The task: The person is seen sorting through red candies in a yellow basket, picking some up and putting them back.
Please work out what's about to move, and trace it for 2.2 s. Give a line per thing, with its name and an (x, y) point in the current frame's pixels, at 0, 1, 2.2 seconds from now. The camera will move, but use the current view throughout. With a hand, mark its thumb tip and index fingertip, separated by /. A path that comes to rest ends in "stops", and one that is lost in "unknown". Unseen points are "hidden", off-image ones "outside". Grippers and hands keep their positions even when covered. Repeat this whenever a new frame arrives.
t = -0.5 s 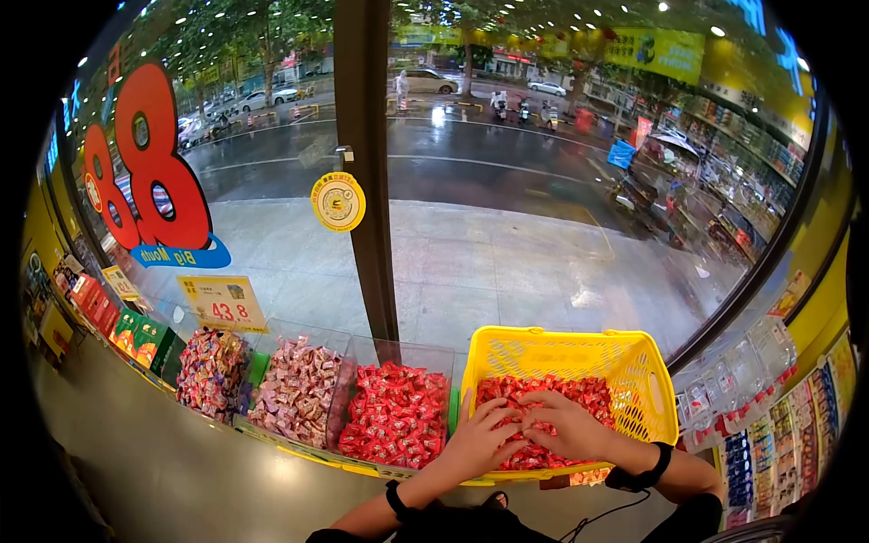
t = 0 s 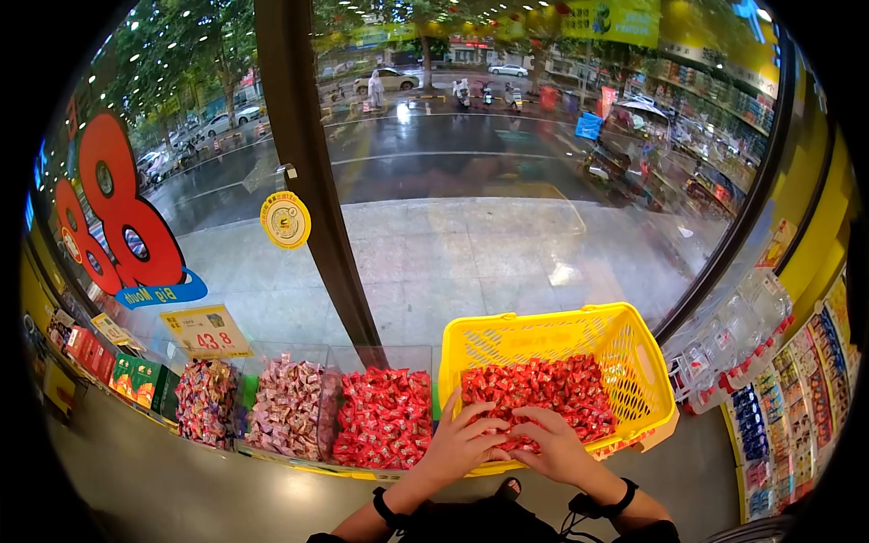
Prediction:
handful of red wrapped candies: (508, 429) (370, 422) hidden
left hand: (506, 459)/(502, 439) (390, 427)/(382, 426) (559, 431)/(561, 414)
right hand: (512, 453)/(513, 436) (523, 447)/(522, 433) (614, 418)/(620, 405)

